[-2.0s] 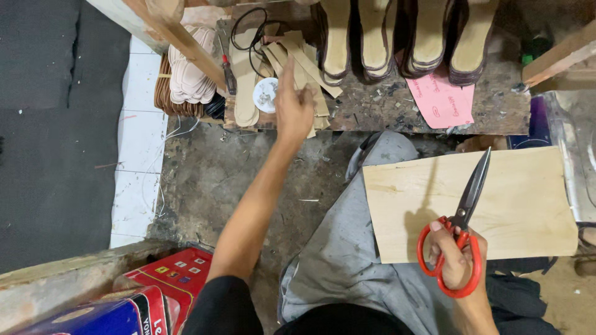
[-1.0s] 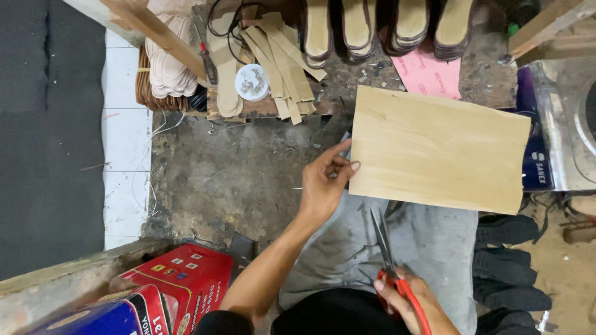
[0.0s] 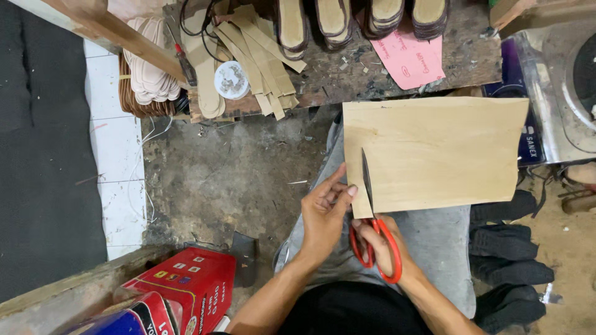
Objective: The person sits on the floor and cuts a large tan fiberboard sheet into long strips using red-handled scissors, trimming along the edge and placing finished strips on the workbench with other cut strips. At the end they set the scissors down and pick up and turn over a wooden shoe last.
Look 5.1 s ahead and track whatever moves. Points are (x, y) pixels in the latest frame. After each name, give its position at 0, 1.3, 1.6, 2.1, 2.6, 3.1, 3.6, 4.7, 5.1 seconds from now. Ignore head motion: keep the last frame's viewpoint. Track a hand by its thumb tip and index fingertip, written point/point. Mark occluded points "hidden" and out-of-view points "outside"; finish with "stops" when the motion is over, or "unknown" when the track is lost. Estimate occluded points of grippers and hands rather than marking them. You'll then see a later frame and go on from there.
red-handled scissors: (373, 221) (405, 207) (459, 186) (475, 183) (424, 247) (384, 239) (380, 231) (389, 227) (392, 220)
large tan fiberboard sheet: (433, 154) (447, 171) (447, 171) (445, 169) (418, 131) (427, 138) (427, 142) (441, 169) (446, 175)
tan fiberboard strip: hidden (320, 154) (249, 47) (251, 44) (251, 44) hidden hidden hidden hidden
tan fiberboard strip: hidden hidden hidden hidden hidden hidden hidden (372, 205) (371, 217)
left hand: (355, 190)/(346, 165) (317, 157)/(318, 147) (246, 58)/(246, 48) (368, 195)/(365, 185) (352, 167)/(335, 130) (358, 173)/(342, 139) (357, 182)/(343, 149) (361, 185)/(351, 179) (364, 189)/(361, 186)
right hand: (359, 222)/(359, 235) (386, 212)/(389, 229) (430, 189)/(433, 204) (448, 182)/(450, 195) (403, 256)/(409, 259) (369, 250)/(370, 251) (365, 235)/(375, 255) (378, 234)/(378, 240) (379, 220)/(375, 229)

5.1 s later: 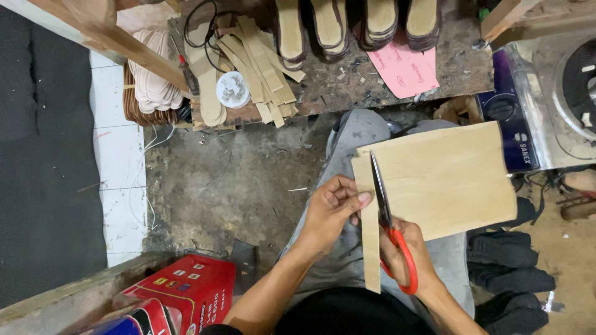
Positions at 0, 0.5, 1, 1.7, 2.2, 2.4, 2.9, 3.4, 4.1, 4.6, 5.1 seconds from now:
red-handled scissors: (389, 226) (447, 207) (462, 210) (401, 249) (400, 232) (393, 230) (395, 228) (390, 233) (423, 214) (455, 212) (385, 256)
large tan fiberboard sheet: (441, 181) (442, 183) (437, 183) (502, 145) (487, 171) (450, 169) (446, 178) (440, 181) (435, 188) (433, 193) (442, 115)
tan fiberboard strip: (369, 223) (253, 63) hidden hidden hidden hidden hidden hidden hidden hidden hidden
tan fiberboard strip: hidden hidden hidden hidden hidden hidden (374, 196) (374, 218) (259, 61) hidden hidden
left hand: (362, 195)/(358, 192) (257, 62)/(225, 36) (379, 217)/(376, 197) (381, 185)/(368, 145) (386, 199)/(379, 166) (379, 203)/(371, 167) (369, 188)/(364, 184) (371, 185)/(367, 189) (244, 53)/(219, 31) (378, 212)/(374, 192) (340, 166)/(321, 131)
right hand: (377, 226)/(373, 235) (423, 210)/(427, 223) (436, 212)/(438, 222) (381, 242)/(387, 235) (381, 233)/(382, 245) (378, 231)/(377, 242) (386, 237)/(389, 247) (386, 233)/(383, 233) (404, 218)/(411, 235) (431, 213)/(431, 227) (368, 257)/(376, 252)

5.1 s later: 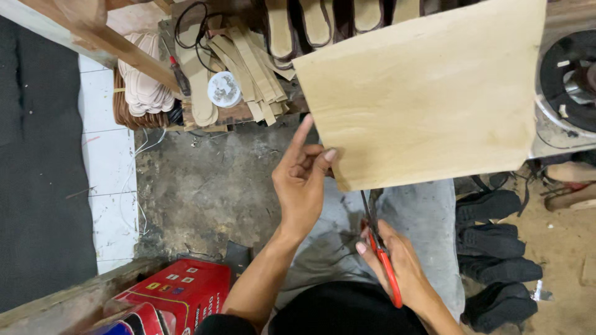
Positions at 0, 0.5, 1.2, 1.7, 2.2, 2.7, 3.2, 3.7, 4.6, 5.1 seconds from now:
red-handled scissors: (376, 242) (383, 232) (382, 228) (389, 222) (390, 219) (439, 185) (448, 183) (383, 232) (390, 218) (386, 220)
large tan fiberboard sheet: (424, 100) (444, 128) (413, 141) (435, 170) (435, 175) (425, 170) (425, 172) (406, 76) (465, 146) (421, 127)
tan fiberboard strip: hidden hidden hidden (373, 193) (376, 219) (260, 64) (253, 66) hidden hidden hidden
left hand: (329, 153)/(310, 120) (357, 168)/(344, 133) (357, 168)/(347, 152) (373, 189)/(360, 179) (373, 182)/(364, 178) (245, 49)/(238, 31) (381, 197)/(379, 179) (328, 140)/(306, 103) (374, 181)/(364, 145) (357, 155)/(348, 153)
right hand: (359, 243)/(367, 239) (365, 230)/(374, 247) (364, 221)/(371, 236) (377, 221)/(376, 231) (382, 215)/(382, 223) (418, 184)/(422, 203) (426, 183)/(430, 198) (366, 239)/(373, 240) (373, 221)/(374, 232) (373, 228)/(384, 240)

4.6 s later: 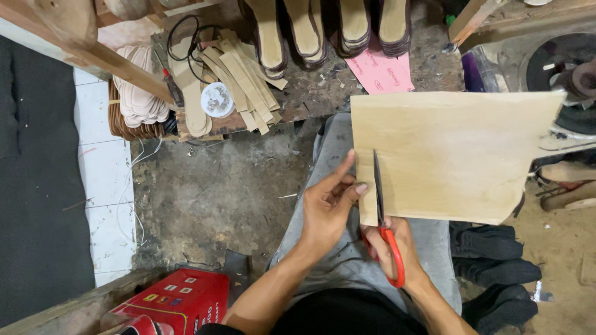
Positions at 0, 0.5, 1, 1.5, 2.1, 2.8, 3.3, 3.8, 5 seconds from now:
red-handled scissors: (383, 225) (378, 228) (395, 229) (402, 209) (430, 191) (421, 234) (376, 229) (381, 220) (397, 217)
large tan fiberboard sheet: (447, 155) (403, 138) (419, 163) (450, 177) (450, 177) (435, 161) (412, 104) (421, 114) (435, 177)
tan fiberboard strip: hidden hidden (380, 204) (349, 180) (229, 82) stops
left hand: (364, 189)/(353, 154) (347, 164)/(338, 162) (367, 182)/(360, 178) (338, 157)/(342, 150) (271, 91)/(256, 59) (383, 178)/(382, 147) (346, 160)/(328, 125) (358, 174)/(346, 141) (379, 193)/(372, 191)
right hand: (366, 228)/(367, 239) (365, 236)/(377, 247) (371, 225)/(374, 235) (386, 211)/(394, 230) (408, 191)/(413, 208) (398, 236)/(400, 244) (357, 230)/(364, 222) (363, 220)/(372, 235) (382, 217)/(381, 224)

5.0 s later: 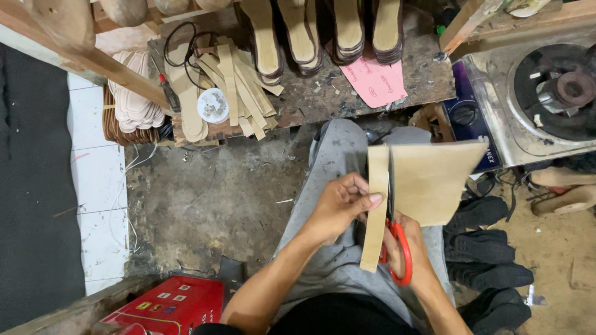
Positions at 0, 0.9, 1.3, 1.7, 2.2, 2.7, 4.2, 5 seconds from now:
red-handled scissors: (392, 221) (421, 195) (420, 218) (374, 233) (373, 227) (385, 223) (425, 195) (434, 209)
large tan fiberboard sheet: (428, 181) (410, 177) (392, 149) (350, 84) (400, 126) (415, 151) (449, 176) (441, 173)
tan fiberboard strip: (376, 208) (240, 87) (240, 87) (240, 87) (240, 87) (240, 87) hidden hidden
tan fiberboard strip: hidden hidden hidden hidden hidden hidden (278, 122) (242, 75)
left hand: (375, 197)/(368, 196) (319, 150)/(322, 126) (362, 182)/(358, 160) (315, 145)/(282, 107) (349, 170)/(330, 127) (372, 195)/(356, 149) (264, 96)/(260, 82) (403, 197)/(403, 181)
right hand: (377, 221)/(377, 228) (402, 198)/(406, 209) (398, 222)/(402, 233) (357, 238)/(362, 232) (355, 224)/(364, 244) (367, 225)/(371, 234) (405, 196)/(409, 214) (411, 211)/(412, 220)

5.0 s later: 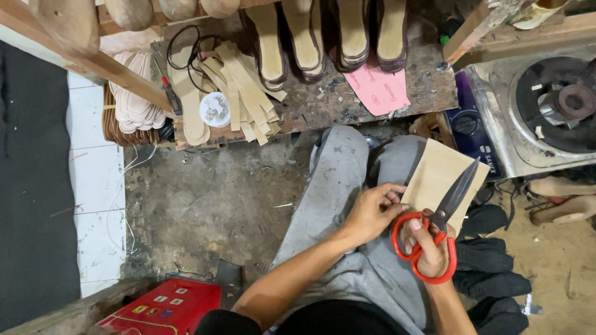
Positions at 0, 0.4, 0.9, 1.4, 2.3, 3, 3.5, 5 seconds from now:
red-handled scissors: (437, 221) (391, 245) (383, 239) (393, 235) (407, 232) (424, 207) (430, 218) (388, 241)
large tan fiberboard sheet: (444, 184) (361, 106) (411, 140) (422, 165) (436, 190) (427, 186) (425, 186) (401, 173)
tan fiberboard strip: hidden hidden hidden hidden (398, 215) (252, 94) (240, 92) hidden
left hand: (405, 207)/(406, 191) (333, 154)/(311, 120) (366, 183)/(352, 144) (381, 209)/(370, 166) (387, 190)/(382, 186) (237, 84)/(237, 69) (402, 208)/(398, 199) (372, 203)/(360, 163)
right hand: (413, 222)/(415, 231) (373, 247)/(380, 247) (365, 234)/(372, 254) (376, 237)/(373, 243) (388, 238)/(389, 240) (405, 211)/(408, 227) (408, 219)/(409, 233) (370, 240)/(373, 253)

